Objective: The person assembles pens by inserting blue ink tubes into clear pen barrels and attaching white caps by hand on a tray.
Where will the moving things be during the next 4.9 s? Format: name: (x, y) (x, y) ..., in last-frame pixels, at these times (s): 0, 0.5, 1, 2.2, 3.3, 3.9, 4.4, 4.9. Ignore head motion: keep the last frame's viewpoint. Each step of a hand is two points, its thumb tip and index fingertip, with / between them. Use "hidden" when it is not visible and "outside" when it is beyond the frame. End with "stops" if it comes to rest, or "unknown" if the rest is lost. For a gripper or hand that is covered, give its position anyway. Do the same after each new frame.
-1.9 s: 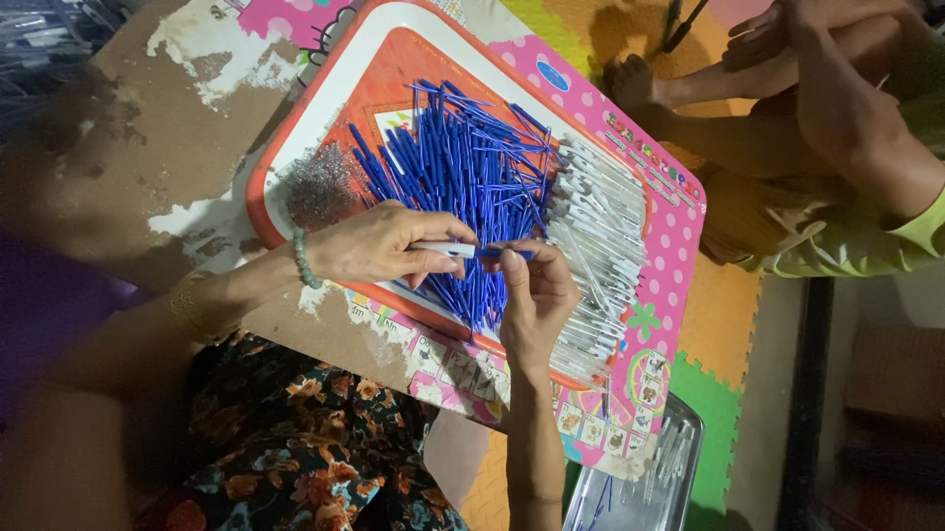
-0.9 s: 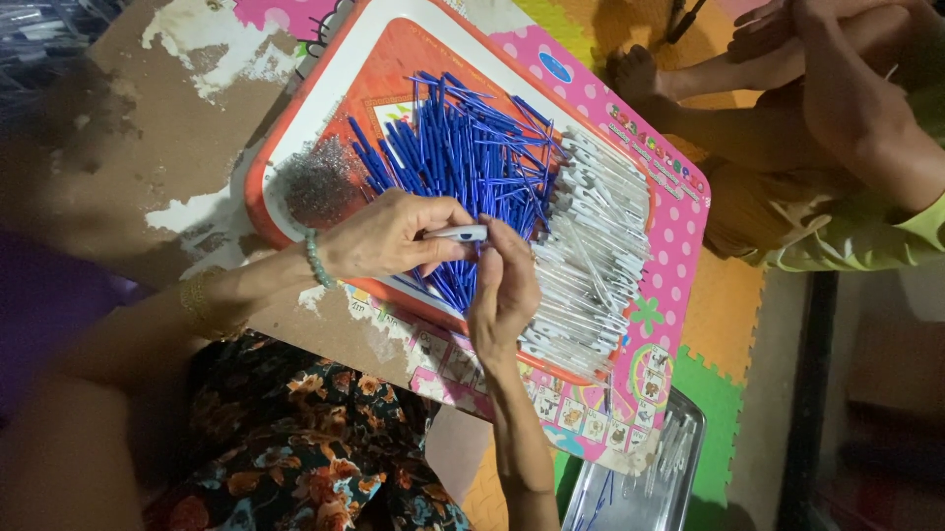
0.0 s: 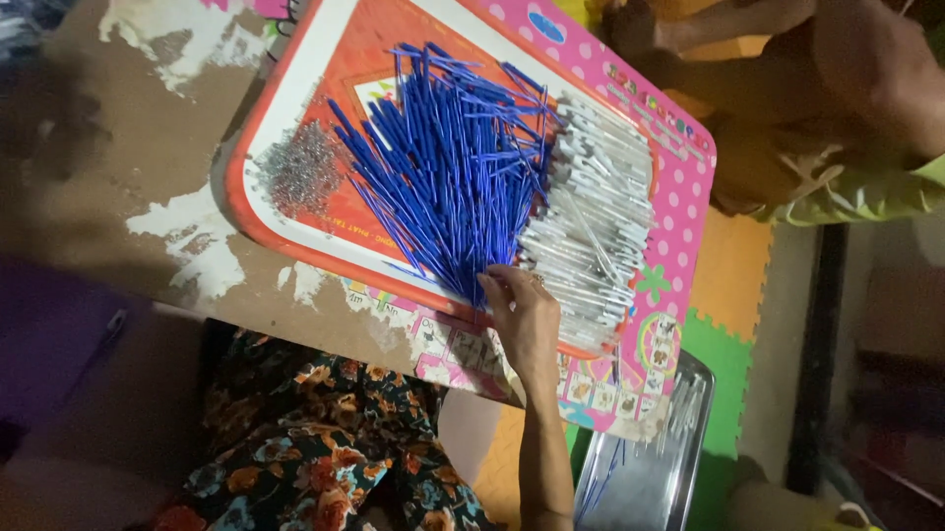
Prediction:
blue ink tube: hidden hidden hidden (525, 241) (466, 232) (462, 239) (449, 220) (435, 200)
right hand: (481, 281)/(488, 272) (487, 305)/(490, 284) (492, 316)/(504, 293) (492, 232)/(505, 231) (509, 271)/(494, 254) (507, 275)/(493, 263) (471, 292)/(461, 284) (583, 237)/(591, 218)

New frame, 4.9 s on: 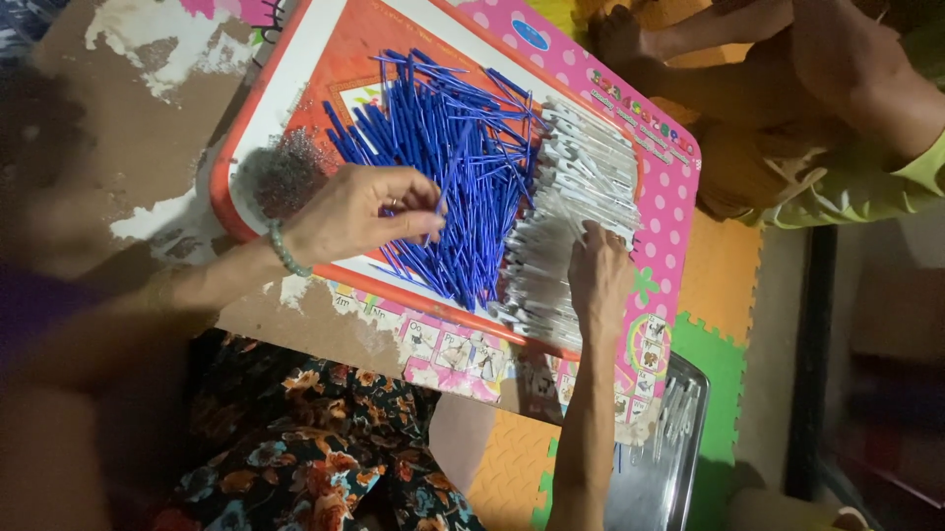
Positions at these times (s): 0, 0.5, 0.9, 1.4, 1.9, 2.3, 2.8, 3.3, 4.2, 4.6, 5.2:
blue ink tube: (436, 211) (406, 134) (408, 138) (437, 152) (425, 66) hidden hidden hidden hidden hidden hidden
clear pen barrel with white clip: hidden (534, 253) (511, 245) (500, 230) (449, 201) (425, 213) (441, 234) (453, 237) (444, 247) (445, 244) (444, 235)
blue pen plunger: hidden hidden hidden hidden hidden hidden (507, 244) (528, 234) (517, 237) stops
left hand: (437, 226)/(441, 213) (448, 183)/(443, 168) (455, 190)/(453, 172) (476, 208)/(476, 191) (452, 162)/(461, 131) (443, 166)/(463, 134) (458, 214)/(476, 198) (461, 241)/(486, 217) (458, 259)/(489, 226) (458, 259)/(482, 232) (458, 249)/(480, 229)
right hand: (580, 244)/(587, 225) (546, 262)/(557, 261) (534, 260)/(532, 256) (512, 252)/(507, 241) (448, 262)/(465, 244) (435, 249)/(443, 245) (486, 240)/(495, 230) (535, 227)/(528, 229) (522, 230)/(517, 216) (510, 231)/(519, 217) (505, 224)/(525, 214)

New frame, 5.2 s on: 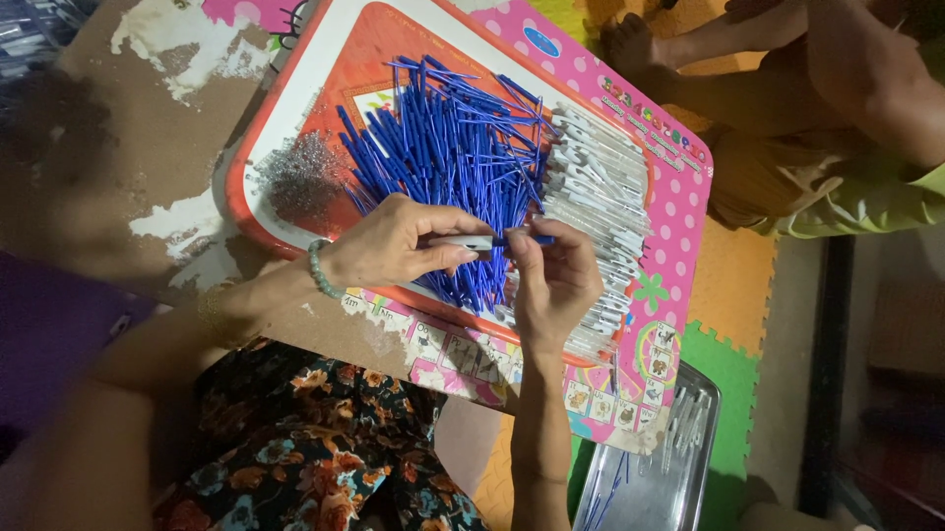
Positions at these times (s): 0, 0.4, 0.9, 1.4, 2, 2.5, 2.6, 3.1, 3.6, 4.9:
clear pen barrel with white clip: (455, 242) (456, 241) (459, 238) (460, 244) (461, 244) (472, 241) stops
left hand: (468, 256)/(490, 237) (471, 255)/(493, 237) (475, 251)/(499, 230) (474, 258)/(493, 241) (478, 257)/(496, 238) (464, 255)/(491, 244) (463, 259)/(491, 243) (461, 262)/(484, 258) (458, 270)/(490, 251) (460, 263)/(490, 238)
right hand: (516, 232)/(535, 222) (508, 232)/(536, 226) (510, 245)/(510, 223) (513, 239)/(507, 238) (509, 235)/(504, 246) (528, 231)/(510, 222) (531, 231)/(519, 223) (525, 243)/(517, 231) (530, 247)/(520, 235) (511, 256)/(510, 236)

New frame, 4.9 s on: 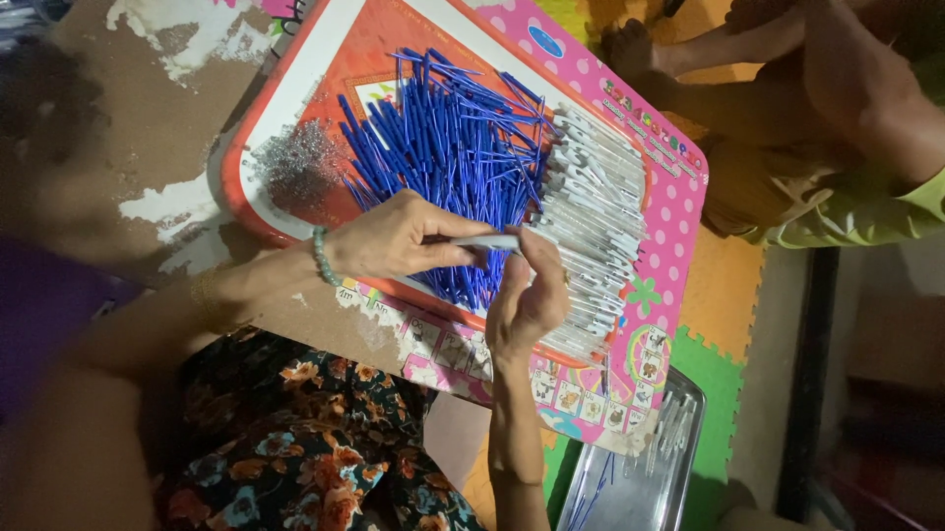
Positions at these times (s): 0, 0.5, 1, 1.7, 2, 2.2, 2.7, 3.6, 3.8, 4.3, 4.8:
blue ink tube: hidden hidden hidden hidden hidden hidden (563, 222) (486, 216) (487, 220) (483, 224) (471, 210)
small metal spring: hidden hidden hidden hidden hidden hidden (446, 201) (458, 182) (449, 184) (446, 194) hidden
left hand: (467, 260)/(497, 236) (222, 88)/(253, 80) (168, 51)/(196, 48) (321, 105)/(352, 116) (331, 99)/(316, 109) (313, 76)/(312, 101) (430, 203)/(444, 194) (438, 188)/(451, 182) (436, 182)/(450, 178) (437, 187)/(448, 186) (452, 241)/(465, 238)
right hand: (518, 255)/(518, 235) (581, 280)/(585, 267) (524, 272)/(524, 260) (502, 225)/(501, 209) (480, 217)/(498, 203) (497, 227)/(501, 210) (509, 225)/(510, 221) (518, 260)/(507, 238) (527, 262)/(514, 246) (527, 261)/(512, 247) (511, 265)/(531, 221)

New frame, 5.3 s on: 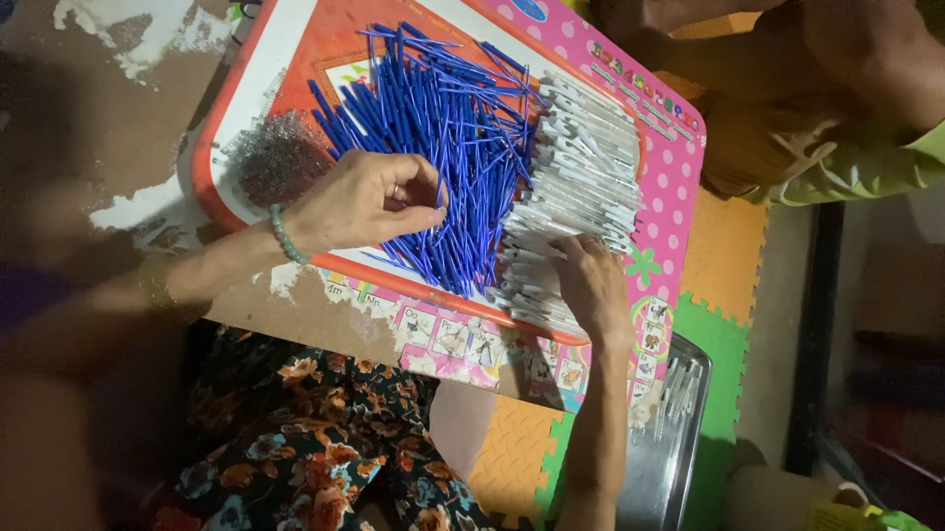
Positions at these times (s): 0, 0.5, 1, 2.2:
blue ink tube: (440, 189) (449, 183) (420, 119) (475, 62)
clear pen barrel with white clip: hidden hidden (565, 250) (486, 204)
left hand: (433, 216)/(445, 199) (448, 214)/(458, 197) (449, 184)/(445, 170) (480, 163)/(490, 135)
right hand: (553, 262)/(551, 246) (540, 266)/(544, 252) (618, 257)/(644, 252) (503, 225)/(491, 212)

